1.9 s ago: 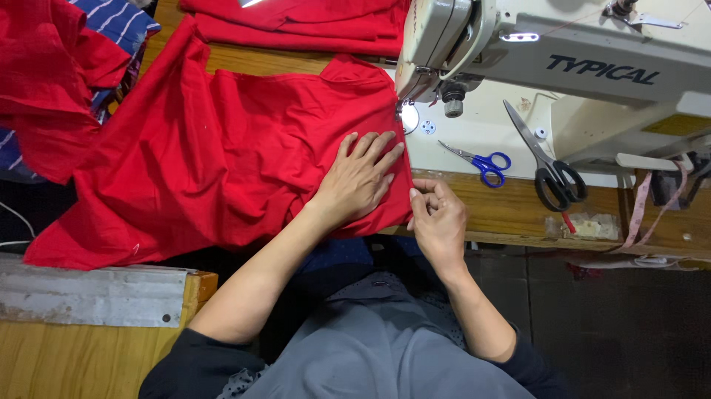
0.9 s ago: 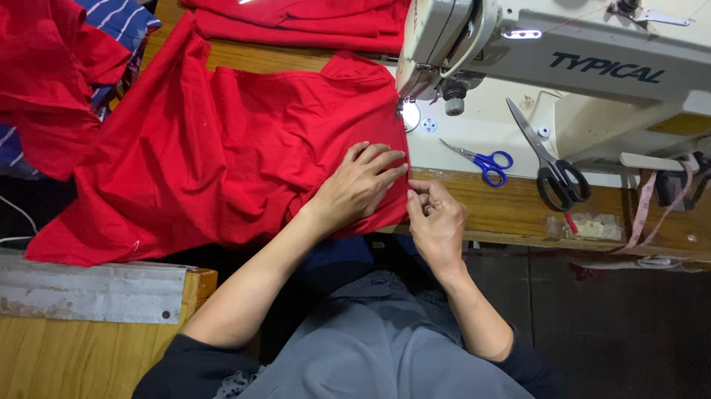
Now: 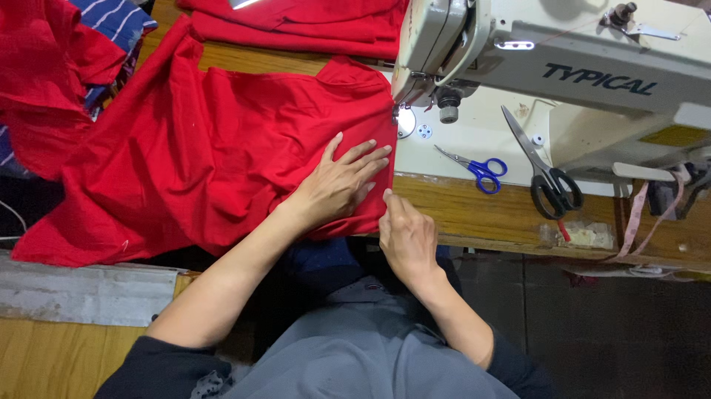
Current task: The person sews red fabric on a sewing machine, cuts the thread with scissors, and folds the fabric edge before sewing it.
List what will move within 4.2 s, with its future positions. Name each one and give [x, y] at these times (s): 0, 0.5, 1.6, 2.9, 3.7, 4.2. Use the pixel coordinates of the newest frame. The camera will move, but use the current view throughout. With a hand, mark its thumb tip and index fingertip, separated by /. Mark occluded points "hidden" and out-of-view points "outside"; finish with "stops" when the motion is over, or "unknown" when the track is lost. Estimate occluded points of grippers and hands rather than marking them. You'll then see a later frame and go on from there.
left hand: [370, 185]/[387, 163] [368, 185]/[386, 164] [370, 178]/[388, 152] [378, 163]/[392, 148] [376, 152]/[384, 137] [374, 144]/[385, 127]
right hand: [389, 211]/[384, 196] [387, 210]/[383, 193] [388, 204]/[385, 186] [390, 188]/[388, 170] [390, 175]/[386, 158] [392, 164]/[386, 150]

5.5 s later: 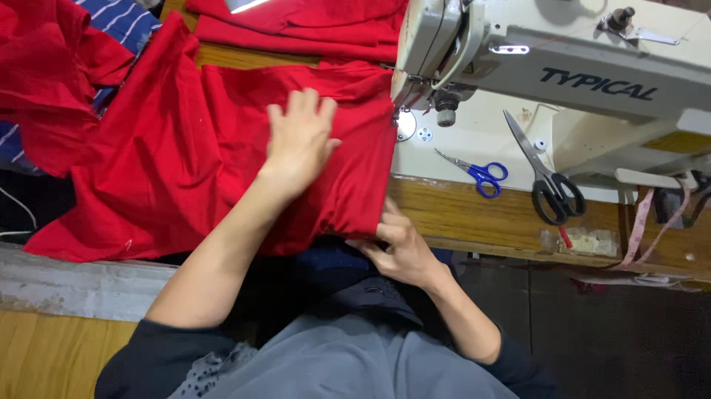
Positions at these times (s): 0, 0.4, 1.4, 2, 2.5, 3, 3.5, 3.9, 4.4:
left hand: [335, 145]/[327, 111] [307, 93]/[298, 91] [384, 159]/[385, 156] [380, 164]/[366, 174] [382, 151]/[384, 152] [382, 180]/[394, 148] stops
right hand: [350, 240]/[348, 235] [341, 241]/[342, 255] [385, 175]/[389, 176] [337, 224]/[329, 206] [410, 181]/[415, 169] [398, 201]/[405, 185] [400, 207]/[403, 202] [396, 199]/[404, 196] [399, 195]/[403, 189]

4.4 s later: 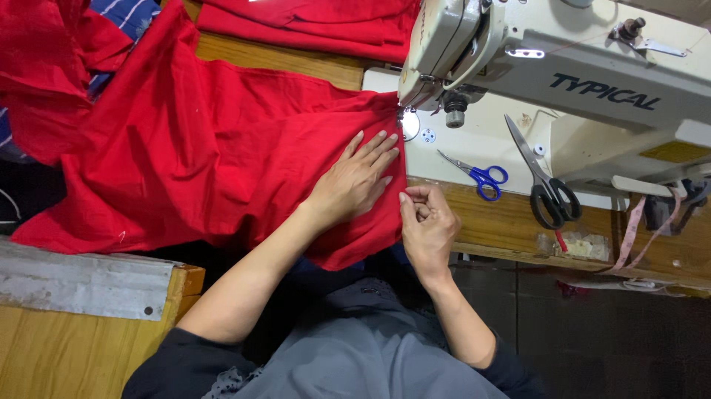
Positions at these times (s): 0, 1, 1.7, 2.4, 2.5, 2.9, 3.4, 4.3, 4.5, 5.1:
red fabric garment: [224, 156] [226, 155] [224, 156] [224, 151] [221, 150] [219, 149] [219, 150] [217, 146] stops
left hand: [388, 183]/[397, 152] [389, 179]/[400, 146] [387, 188]/[398, 178] [378, 186]/[399, 168] [377, 187]/[396, 169] [379, 187]/[397, 168] [377, 184]/[396, 167] [377, 171]/[396, 154] [378, 171]/[395, 154] [380, 163]/[394, 146]
right hand: [406, 196]/[409, 190] [407, 196]/[409, 185] [408, 199]/[405, 190] [394, 211]/[390, 195] [394, 213]/[388, 196] [394, 212]/[388, 195] [393, 210]/[387, 195] [393, 197]/[388, 182] [392, 195]/[386, 180] [394, 190]/[389, 172]

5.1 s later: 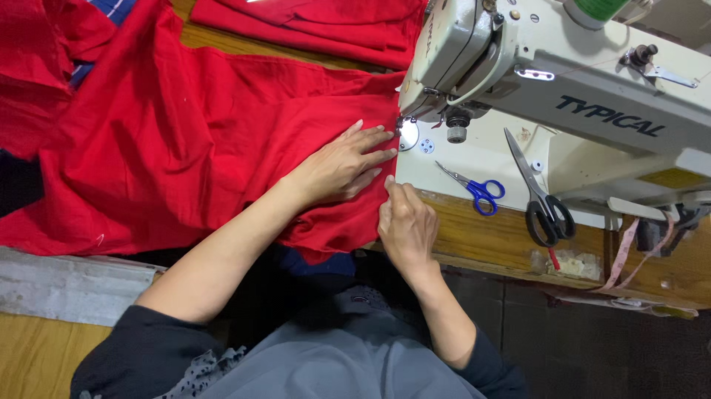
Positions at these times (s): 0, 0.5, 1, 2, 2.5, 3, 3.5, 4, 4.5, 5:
red fabric garment: [208, 143] [206, 140] [207, 134] [203, 128] [209, 137] [216, 144] [227, 140] stops
left hand: [377, 173]/[393, 156] [379, 165]/[391, 142] [378, 157]/[391, 134] [377, 145]/[386, 125] [375, 146]/[382, 126] [379, 169]/[376, 170] [348, 193]/[374, 173] [386, 197]/[394, 176] [388, 200]/[399, 168] [382, 205]/[399, 171]
right hand: [391, 201]/[386, 182] [393, 194]/[387, 179] [395, 189]/[386, 174] [393, 179]/[386, 164] [392, 179]/[399, 159] [369, 198]/[373, 182] [386, 228]/[389, 228] [392, 205]/[407, 192] [398, 202]/[404, 192] [400, 213]/[403, 207]

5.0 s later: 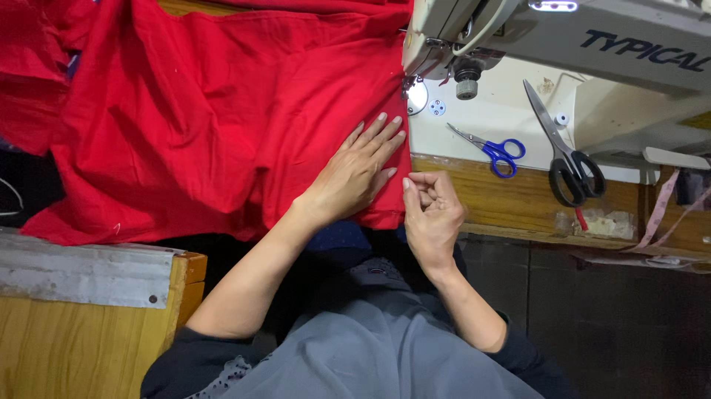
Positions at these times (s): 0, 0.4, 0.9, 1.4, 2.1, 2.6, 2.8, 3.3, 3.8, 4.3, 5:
left hand: [390, 174]/[406, 136] [389, 178]/[407, 136] [388, 175]/[406, 145] [390, 175]/[406, 144] [391, 164]/[411, 128] [393, 172]/[405, 163] [393, 181]/[401, 178] [389, 175]/[406, 140] [383, 171]/[402, 142] [382, 159]/[403, 134] [385, 173]/[404, 145]
right hand: [410, 181]/[412, 175] [406, 180]/[407, 181] [411, 184]/[417, 167] [413, 183]/[414, 171] [412, 193]/[407, 184] [411, 195]/[404, 187] [410, 196]/[403, 189] [404, 199]/[397, 189] [400, 198]/[393, 187] [399, 187]/[393, 179] [401, 181]/[395, 170]

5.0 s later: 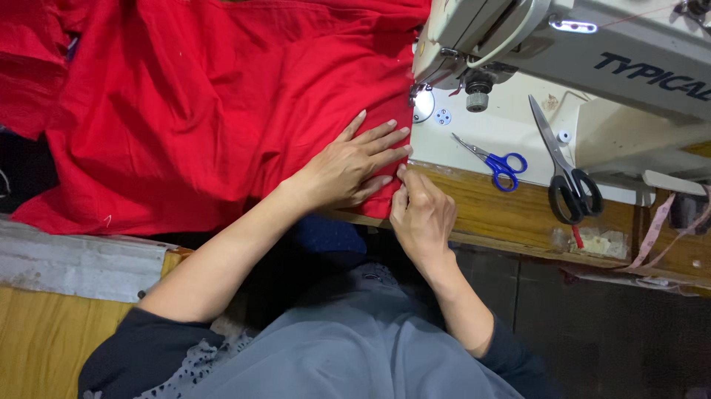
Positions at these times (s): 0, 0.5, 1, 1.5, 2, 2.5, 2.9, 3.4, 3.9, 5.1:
red fabric garment: [224, 111] [222, 108] [222, 106] [221, 104] [220, 103] [219, 102] [218, 100] [219, 117] [245, 120] [254, 136]
left hand: [388, 180]/[410, 153] [383, 170]/[409, 149] [383, 161]/[408, 140] [385, 151]/[410, 131] [387, 146]/[410, 126] [386, 138]/[412, 117] [365, 126]/[373, 94] [292, 91]/[282, 92] [294, 15]/[281, 20] [306, 21]/[279, 44]
right hand: [404, 189]/[399, 177] [405, 186]/[398, 171] [406, 177]/[398, 164] [408, 166]/[399, 151] [409, 165]/[400, 144] [408, 162]/[399, 136] [407, 161]/[414, 162] [382, 165]/[379, 153] [387, 222]/[385, 225] [347, 287]/[356, 294]

